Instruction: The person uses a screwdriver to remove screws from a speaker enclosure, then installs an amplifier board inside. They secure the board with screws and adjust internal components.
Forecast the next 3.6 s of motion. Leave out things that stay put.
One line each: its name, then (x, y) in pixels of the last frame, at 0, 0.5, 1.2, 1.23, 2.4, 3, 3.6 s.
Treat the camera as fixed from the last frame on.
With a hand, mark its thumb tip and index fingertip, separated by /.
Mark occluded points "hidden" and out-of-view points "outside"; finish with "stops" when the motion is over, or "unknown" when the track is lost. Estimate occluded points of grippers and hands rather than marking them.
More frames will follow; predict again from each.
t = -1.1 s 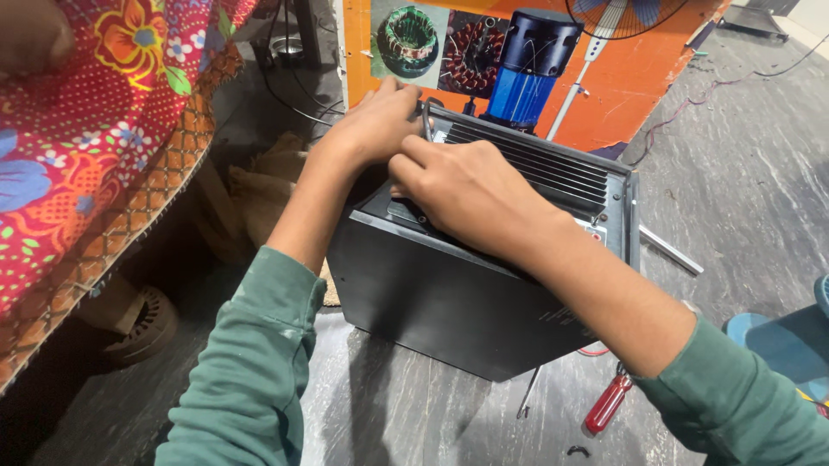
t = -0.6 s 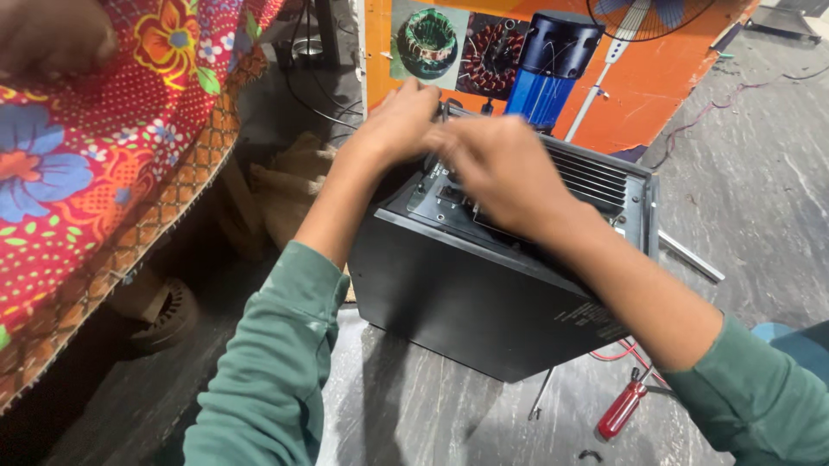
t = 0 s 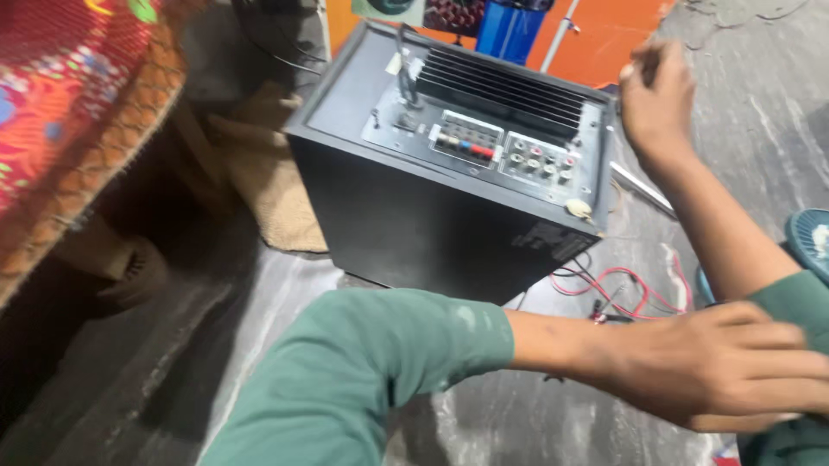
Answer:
red-handled screwdriver: (579, 329) (579, 336) (601, 219) (601, 213) outside outside outside
left hand: (767, 403)/(797, 388) (563, 367)/(553, 369) (611, 242)/(583, 240) (612, 235)/(583, 233) outside (450, 56)/(439, 39) (463, 66)/(453, 37)
right hand: (628, 79)/(637, 62) (577, 319)/(596, 319) (602, 201)/(597, 207) (605, 194)/(598, 199) outside/(468, 0) outside outside

